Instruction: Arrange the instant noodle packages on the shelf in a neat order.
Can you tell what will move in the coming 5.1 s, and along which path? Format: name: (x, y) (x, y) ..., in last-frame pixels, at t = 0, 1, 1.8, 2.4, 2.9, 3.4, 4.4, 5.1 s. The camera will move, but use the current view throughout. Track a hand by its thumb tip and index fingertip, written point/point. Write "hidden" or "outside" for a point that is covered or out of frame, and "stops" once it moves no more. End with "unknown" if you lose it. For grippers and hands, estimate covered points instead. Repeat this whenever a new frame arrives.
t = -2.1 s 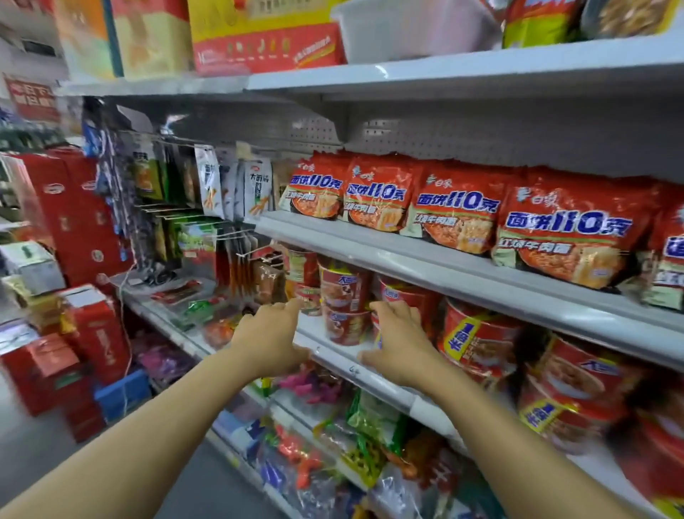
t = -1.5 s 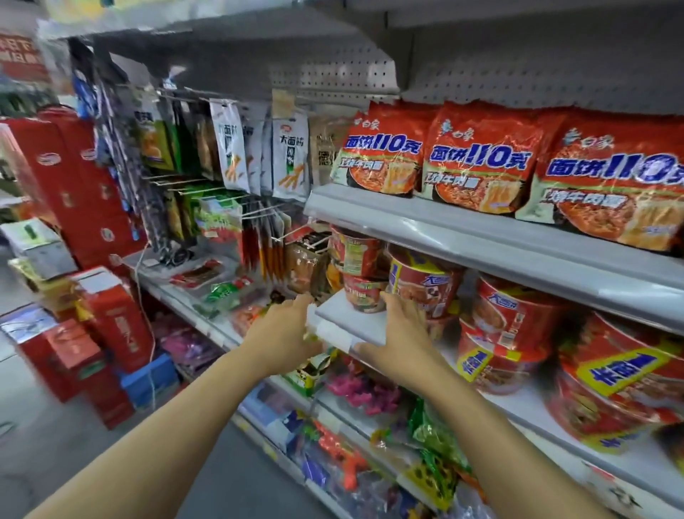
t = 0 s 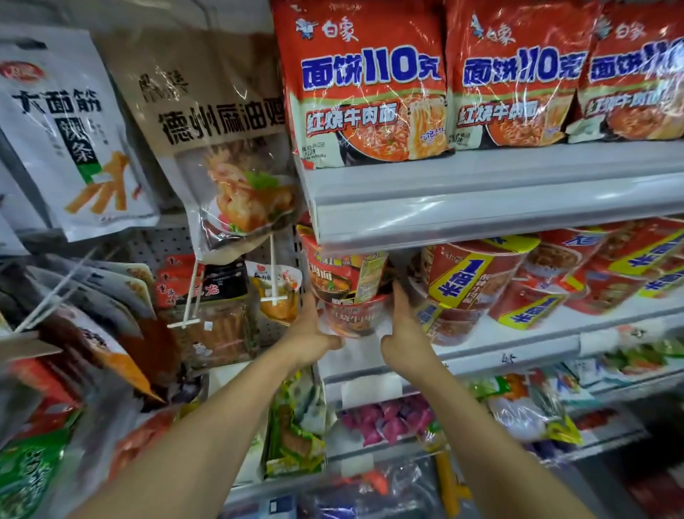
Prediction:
red noodle bowl with dark lid: (344, 268) (344, 288) (362, 284) (360, 286) (362, 283) (363, 282) (358, 285) (358, 285)
red beef noodle bowl: (355, 315) (352, 344) (353, 341) (354, 340) (355, 340) (357, 337) (351, 336) (351, 336)
left hand: (347, 341)/(319, 283) (339, 366)/(314, 303) (363, 344)/(317, 283) (367, 346)/(317, 287) (359, 340)/(321, 274) (360, 346)/(325, 285) (464, 328)/(418, 278) (463, 345)/(421, 288)
right hand: (385, 335)/(393, 272) (393, 356)/(392, 289) (393, 325)/(395, 279) (386, 325)/(386, 285) (383, 328)/(391, 283) (389, 336)/(387, 281) (494, 326)/(495, 280) (490, 324)/(500, 265)

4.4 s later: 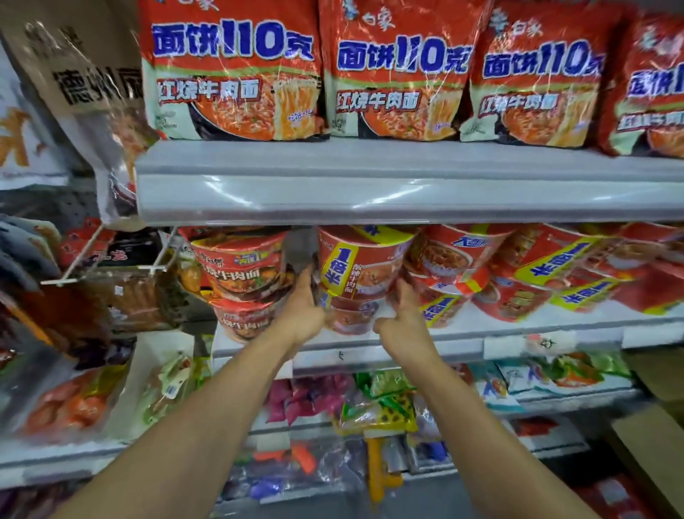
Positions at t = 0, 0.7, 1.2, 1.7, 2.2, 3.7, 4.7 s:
dark red noodle bowl with yellow stripe: (351, 312) (356, 319) (354, 312) (351, 311) (348, 314) (332, 311) (332, 311)
red noodle bowl with yellow stripe: (444, 302) (444, 302) (444, 302) (444, 302) (444, 302) (426, 312) (429, 310)
left hand: (344, 316)/(316, 264) (343, 333)/(318, 274) (347, 325)/(309, 264) (337, 322)/(310, 262) (340, 336)/(304, 273) (441, 331)/(410, 274) (442, 297)/(425, 243)
right hand: (373, 317)/(388, 273) (373, 315)/(396, 259) (377, 307)/(386, 259) (379, 314)/(385, 263) (374, 314)/(392, 264) (493, 311)/(484, 262) (481, 286)/(491, 235)

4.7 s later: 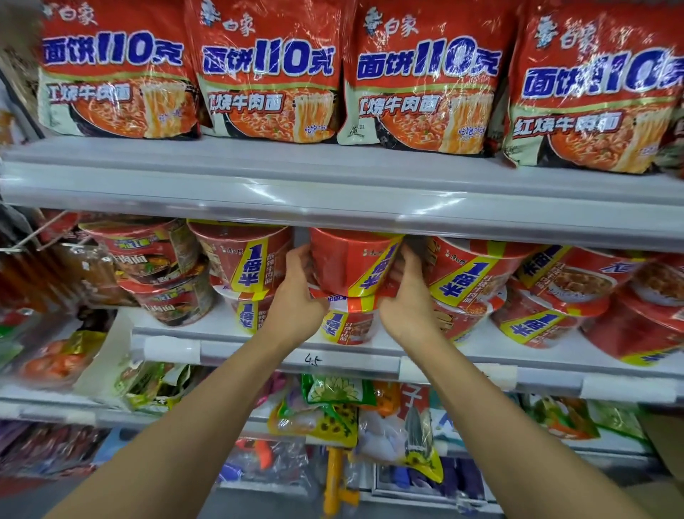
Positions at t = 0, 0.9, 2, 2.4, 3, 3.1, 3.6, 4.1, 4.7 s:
red noodle bowl with yellow stripe: (462, 318) (462, 318) (462, 318) (462, 318) (444, 322) (449, 322) stops
left hand: (324, 304)/(315, 247) (321, 309)/(315, 250) (330, 315)/(321, 269) (401, 347)/(399, 301) (455, 310)/(429, 253) (462, 313)/(437, 257) (470, 324)/(436, 267) (451, 337)/(427, 284) (440, 345)/(422, 287)
right hand: (368, 297)/(392, 246) (369, 301)/(401, 248) (395, 326)/(414, 290) (484, 356)/(503, 329) (493, 306)/(507, 258) (491, 301)/(505, 252) (495, 302)/(501, 255) (498, 308)/(491, 279) (501, 322)/(492, 286)

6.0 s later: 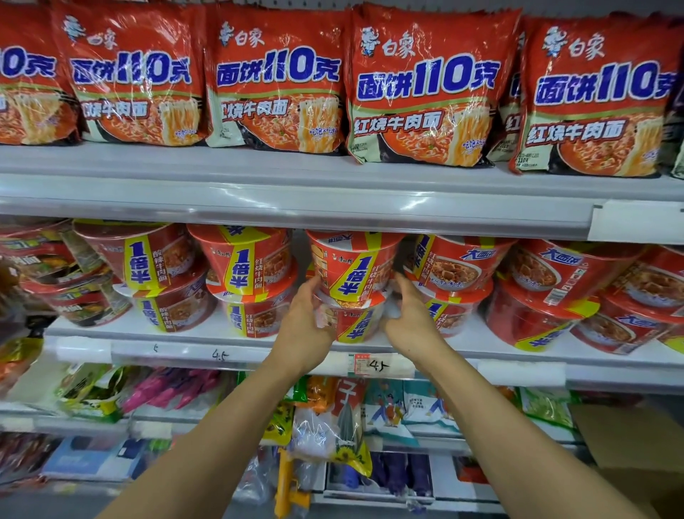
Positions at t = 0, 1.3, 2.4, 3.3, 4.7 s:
red noodle bowl with yellow stripe: (351, 319) (336, 315) stops
red noodle bowl with yellow stripe: (447, 308) (438, 321) (438, 325) (442, 323) (446, 321)
left hand: (337, 323)/(323, 272) (434, 342)/(428, 288) (440, 311)/(419, 251) (446, 315)/(419, 252) (442, 343)/(420, 298)
right hand: (373, 305)/(385, 267) (489, 323)/(486, 286) (472, 302)/(500, 258) (481, 296)/(490, 266) (518, 338)/(522, 310)

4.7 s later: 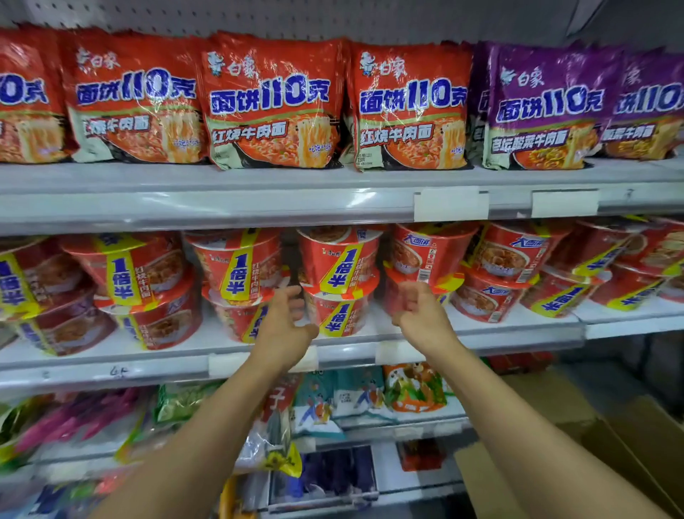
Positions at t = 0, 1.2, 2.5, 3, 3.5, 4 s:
red noodle bowl with yellow stripe: (411, 293) (411, 293) (431, 301) stops
left hand: (319, 327)/(302, 290) (452, 275)/(406, 233) (415, 306)/(402, 267) (402, 311)/(406, 274) (404, 310)/(406, 284) (415, 303)/(399, 261)
right hand: (388, 314)/(393, 290) (448, 284)/(460, 247) (460, 292)/(456, 264) (466, 299)/(451, 273) (467, 302)/(452, 277) (462, 291)/(463, 259)

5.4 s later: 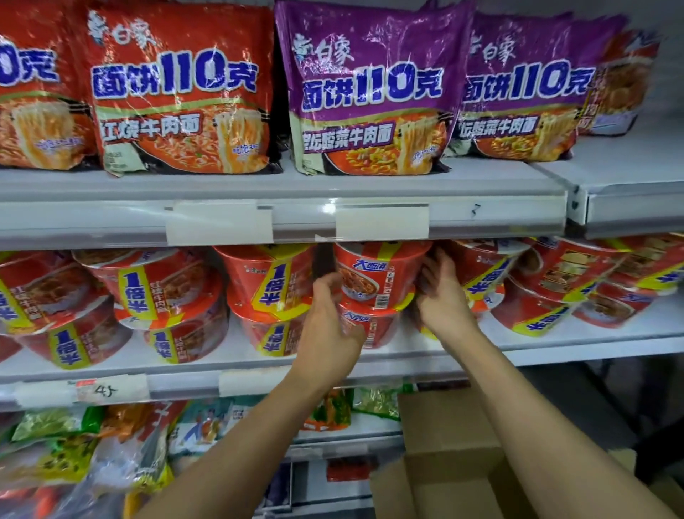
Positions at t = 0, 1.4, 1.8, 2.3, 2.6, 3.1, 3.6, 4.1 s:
left hand: (371, 321)/(346, 273) (355, 350)/(338, 285) (348, 348)/(335, 284) (345, 352)/(335, 289) (340, 353)/(331, 288) (346, 353)/(336, 289) (355, 351)/(340, 288) (355, 350)/(337, 285)
right hand: (405, 291)/(426, 247) (405, 340)/(395, 307) (411, 334)/(404, 296) (415, 335)/(404, 294) (418, 333)/(403, 298) (422, 325)/(407, 300) (446, 334)/(445, 300) (425, 331)/(419, 286)

